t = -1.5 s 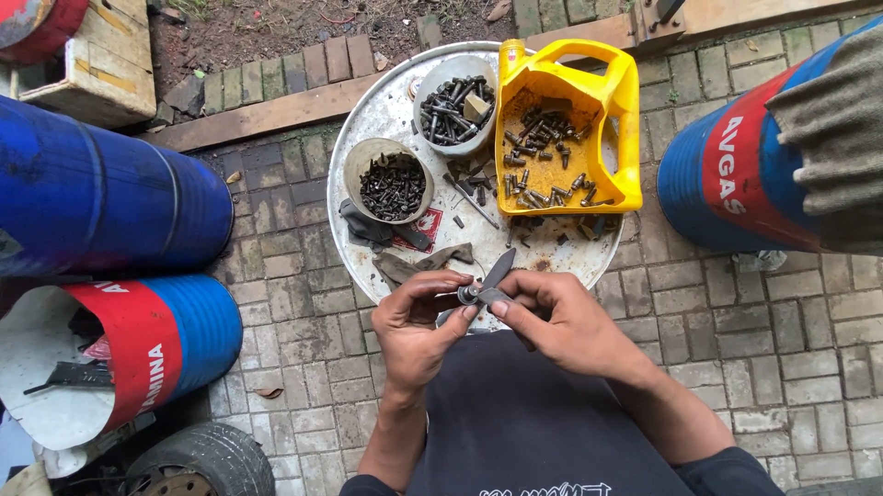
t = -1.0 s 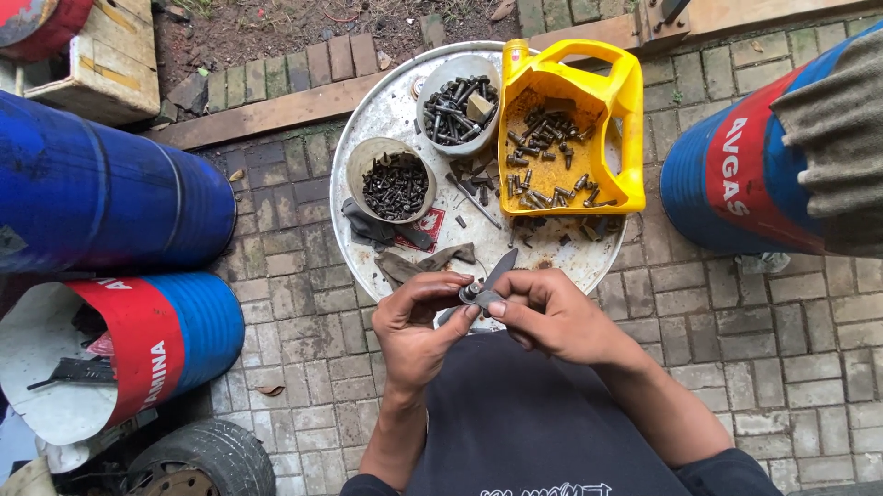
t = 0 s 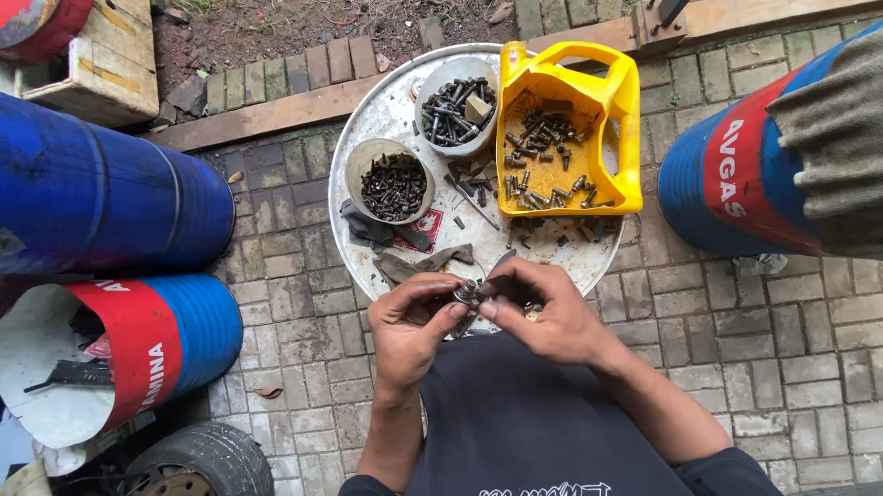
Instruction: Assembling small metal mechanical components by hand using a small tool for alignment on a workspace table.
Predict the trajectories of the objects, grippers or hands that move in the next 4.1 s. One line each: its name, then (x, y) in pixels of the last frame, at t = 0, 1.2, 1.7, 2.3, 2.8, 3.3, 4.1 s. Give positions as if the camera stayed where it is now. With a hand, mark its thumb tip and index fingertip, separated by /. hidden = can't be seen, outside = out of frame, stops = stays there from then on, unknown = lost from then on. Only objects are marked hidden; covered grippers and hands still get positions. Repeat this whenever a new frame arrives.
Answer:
small metal spark plug: (468, 293) (474, 308) (479, 318) (448, 289) (463, 290) (464, 300) (469, 288)
gray sandpaper strip: (488, 292) (504, 287) (509, 280) (505, 289) (517, 301) (488, 282) (487, 305)
left hand: (466, 304)/(453, 288) (478, 314)/(474, 298) (476, 323)/(476, 310) (443, 298)/(439, 283) (454, 296)/(450, 283) (456, 302)/(453, 290) (470, 286)/(461, 280)
right hand: (483, 304)/(481, 292) (485, 291)/(483, 299) (489, 283)/(487, 293) (489, 296)/(489, 305) (492, 309)/(495, 318) (499, 265)/(507, 250) (478, 296)/(485, 293)

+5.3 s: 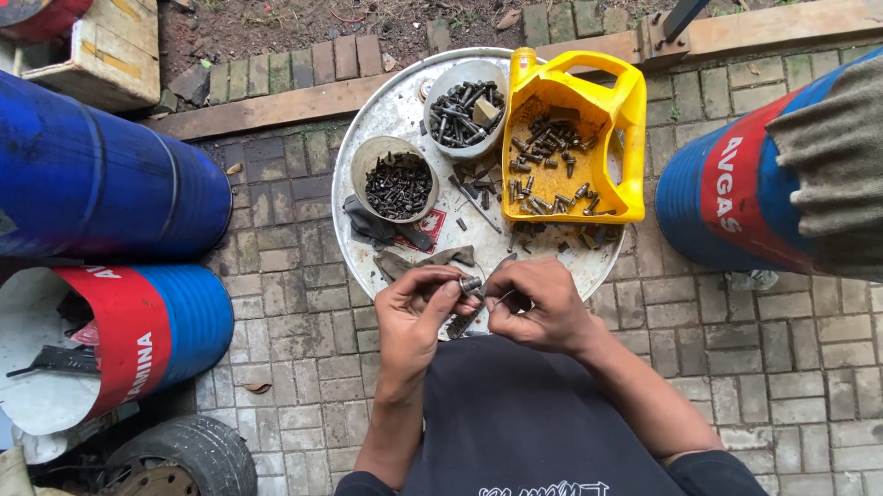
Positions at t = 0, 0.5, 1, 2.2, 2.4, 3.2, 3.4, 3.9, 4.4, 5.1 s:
small metal spark plug: (468, 287) (481, 306) (470, 287) (465, 295) (466, 295) (462, 288) (459, 298) (463, 291) (466, 289) (472, 297)
gray sandpaper strip: (502, 296) (519, 296) (515, 317) (490, 295) (491, 295) (501, 329) (511, 281) (499, 291) (506, 284) (509, 280)
left hand: (453, 281)/(457, 276) (475, 305)/(477, 298) (460, 287)/(458, 278) (461, 302)/(447, 300) (460, 303)/(445, 303) (452, 290)/(443, 283) (445, 298)/(437, 289) (460, 300)/(443, 292) (469, 299)/(451, 298) (461, 300)/(445, 297)
right hand: (487, 294)/(490, 302) (494, 296)/(502, 303) (487, 320)/(498, 329) (467, 301)/(473, 302) (472, 305)/(480, 311) (477, 344)/(478, 349) (482, 284)/(476, 285) (474, 298)/(468, 297) (483, 291)/(475, 292) (492, 278)/(494, 288)

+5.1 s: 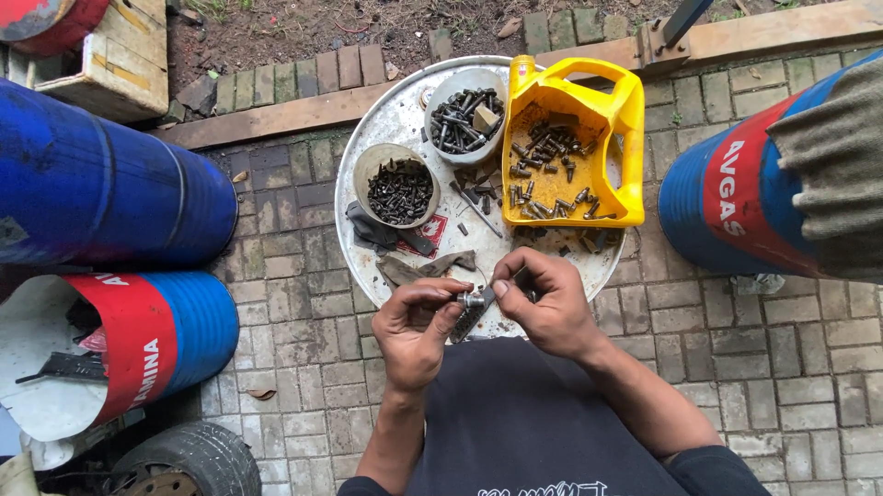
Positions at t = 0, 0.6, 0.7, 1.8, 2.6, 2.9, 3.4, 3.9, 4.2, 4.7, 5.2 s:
small metal spark plug: (472, 299) (474, 305) (479, 308) (466, 296) (474, 300) (468, 293) (454, 289) (456, 300) (481, 319) (468, 280) (454, 287)
gray sandpaper strip: (509, 282) (493, 290) (492, 300) (507, 303) (516, 303) (482, 316) (492, 330) (531, 279) (495, 288) (483, 318) (507, 322)
left hand: (462, 302)/(446, 300) (471, 313)/(459, 309) (477, 316)/(464, 313) (456, 301)/(446, 302) (464, 303)/(445, 304) (462, 298)/(448, 299) (441, 289)/(433, 286) (435, 293)/(434, 291) (475, 316)/(463, 311) (461, 286)/(454, 283) (442, 288)/(432, 287)
right hand: (492, 281)/(494, 290) (494, 302)/(483, 285) (483, 309)/(475, 297) (481, 296)/(482, 300) (488, 293)/(492, 299) (486, 329)/(484, 333) (472, 331)/(473, 334) (506, 280)/(508, 281) (507, 269)/(511, 268) (484, 353)/(488, 356) (492, 332)/(492, 338)

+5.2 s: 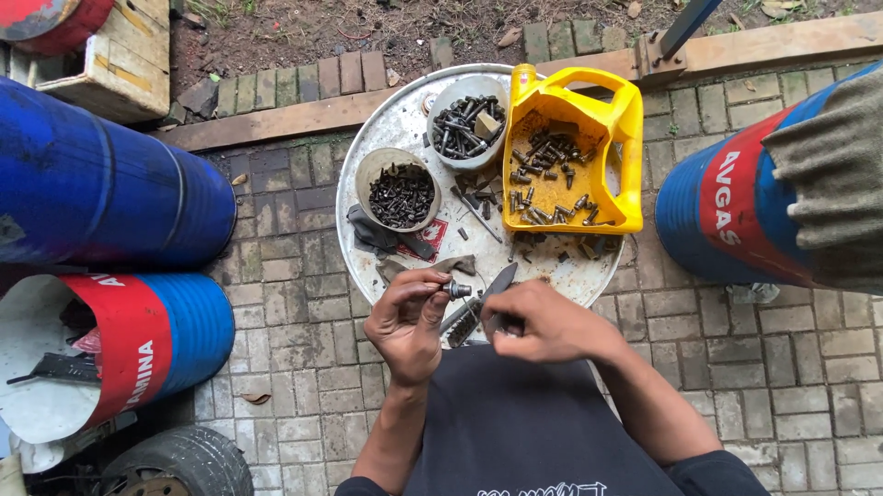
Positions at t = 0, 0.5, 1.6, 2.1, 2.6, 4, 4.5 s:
small metal spark plug: (457, 289) (486, 313) (464, 286) (447, 293) (461, 298) (464, 302) (483, 332)
gray sandpaper strip: (508, 325) (522, 251) (488, 340) (480, 329) (473, 318) (482, 337) (476, 342)
left hand: (444, 290)/(435, 289) (488, 313)/(477, 308) (458, 292)/(447, 292) (440, 303)/(430, 302) (465, 309)/(457, 313) (456, 312)/(452, 298) (488, 349)/(477, 303)
right hand: (493, 335)/(493, 341) (535, 236)/(538, 234) (491, 362)/(495, 344) (562, 220)/(575, 242) (471, 304)/(467, 283) (482, 310)/(489, 313) (485, 304)/(495, 307)

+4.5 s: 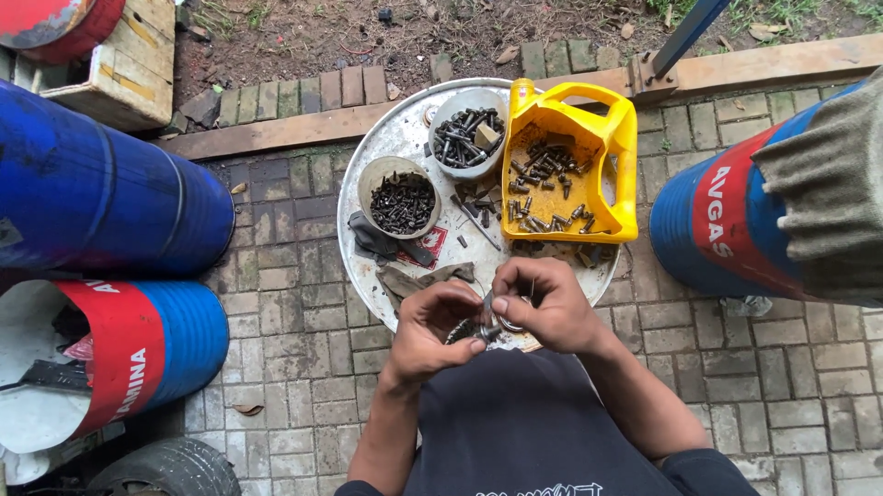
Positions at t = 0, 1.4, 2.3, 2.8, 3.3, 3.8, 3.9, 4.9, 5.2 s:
small metal spark plug: (484, 331) (413, 332) (366, 306) (378, 304) (364, 281) (365, 270) (364, 271) (370, 286) (372, 302)
gray sandpaper strip: (488, 306) (478, 300) (414, 260) stops
dirty olive-gray rag: (425, 280) (425, 280) (410, 261) (340, 259) (357, 243) (349, 242) (360, 243) (358, 252) (367, 265)
left hand: (489, 348)/(478, 303) (412, 343)/(395, 320) (371, 316)/(353, 292) (379, 310)/(364, 298) (372, 289)/(363, 269) (362, 279)/(361, 259) (363, 279)/(360, 259) (380, 298)/(365, 282) (371, 310)/(373, 297)
right hand: (487, 301)/(496, 305) (491, 289)/(490, 282) (422, 284)/(434, 268) (377, 292)/(376, 286) (374, 276)/(380, 263) (363, 276)/(365, 284) (364, 277)/(368, 286) (373, 280)/(371, 286) (363, 309)/(373, 299)

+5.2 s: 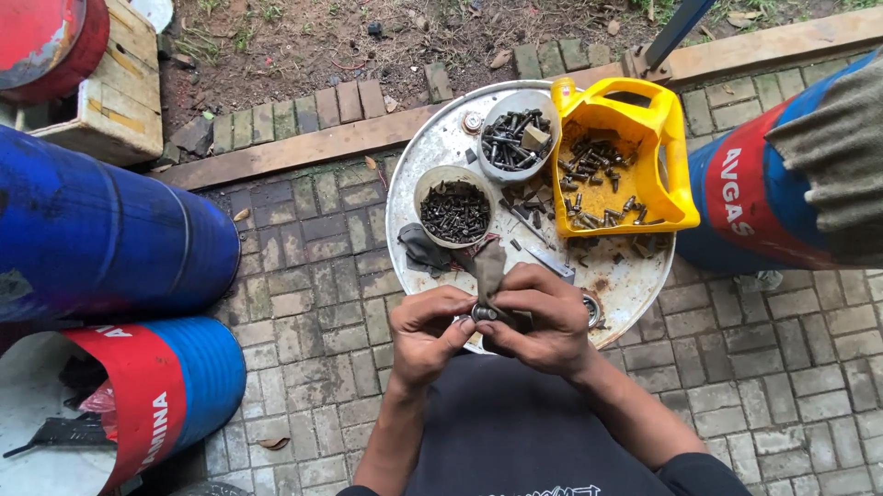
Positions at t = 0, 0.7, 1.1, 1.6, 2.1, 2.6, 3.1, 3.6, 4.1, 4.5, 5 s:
small metal spark plug: (481, 313) (472, 302) (441, 281) (438, 293) (439, 312) (469, 331) (472, 336) (473, 342) (481, 332) (483, 326) (487, 318)
dirty olive-gray rag: (490, 273) (472, 283) (475, 279) (469, 273) stops
left hand: (474, 321)/(474, 307) (450, 297)/(450, 300) (432, 285)/(434, 277) (433, 298)/(436, 278) (432, 318)/(440, 300) (460, 340)/(461, 322) (468, 342)/(466, 325) (477, 344)/(470, 335) (481, 337)/(478, 329) (483, 329)/(480, 321) (484, 322)/(484, 313)
right hand: (483, 320)/(491, 309) (465, 307)/(472, 295) (479, 279)/(481, 254) (524, 280)/(523, 272) (497, 273)/(501, 269) (481, 337)/(481, 330) (484, 329)/(475, 329) (481, 334)/(483, 340) (493, 325)/(496, 335) (491, 331)/(499, 337) (494, 315)/(501, 325)

